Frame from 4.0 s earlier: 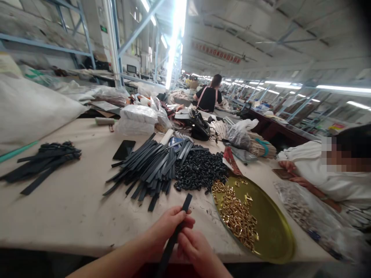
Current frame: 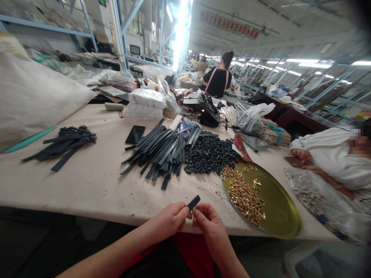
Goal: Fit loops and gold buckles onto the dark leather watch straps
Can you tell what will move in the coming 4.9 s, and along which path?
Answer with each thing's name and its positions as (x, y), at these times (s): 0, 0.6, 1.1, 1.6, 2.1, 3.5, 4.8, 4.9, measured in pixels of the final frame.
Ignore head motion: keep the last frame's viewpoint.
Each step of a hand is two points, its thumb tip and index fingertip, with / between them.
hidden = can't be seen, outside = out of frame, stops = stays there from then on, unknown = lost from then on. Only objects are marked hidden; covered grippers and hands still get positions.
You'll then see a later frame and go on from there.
dark leather watch strap: (189, 207) (189, 205) (190, 204) (190, 216) (189, 219) (189, 201) stops
gold buckle: (193, 212) (195, 199) (192, 201) (189, 219) (186, 221) (197, 198) (198, 201) (202, 197)
left hand: (188, 209)/(190, 220) (188, 205)/(185, 216) (192, 207)/(190, 212) (191, 217)/(187, 226) (188, 222)/(183, 231) (190, 201)/(188, 209) (192, 202)/(190, 202) (193, 202)/(193, 203)
right hand: (196, 211)/(197, 208) (197, 199)/(198, 198) (194, 201)/(194, 204) (195, 212)/(193, 215) (189, 223)/(189, 221) (200, 197)/(198, 201) (197, 200)/(196, 206) (198, 198)/(198, 204)

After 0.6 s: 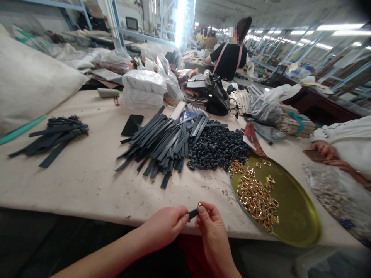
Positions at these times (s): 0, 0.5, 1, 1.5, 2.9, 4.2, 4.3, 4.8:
dark leather watch strap: (191, 215) (192, 214) (192, 233) (191, 237) (191, 214) (190, 211) (192, 209) (191, 226)
small black keeper loop: hidden hidden hidden hidden hidden (196, 211) (199, 209) (197, 226)
gold buckle: (199, 206) (194, 210) (190, 237) (187, 239) (202, 210) (202, 210) (208, 205) hidden
left hand: (190, 216)/(186, 228) (194, 218)/(192, 223) (192, 235)/(188, 247) (188, 239)/(182, 251) (192, 214)/(189, 223) (195, 212)/(193, 210) (196, 212)/(196, 212) (200, 235)/(203, 231)
right hand: (201, 207)/(202, 205) (197, 212)/(197, 214) (198, 230)/(195, 230) (190, 243)/(191, 238) (205, 212)/(202, 214) (200, 212)/(200, 217) (202, 207)/(202, 213) (202, 218)/(200, 220)

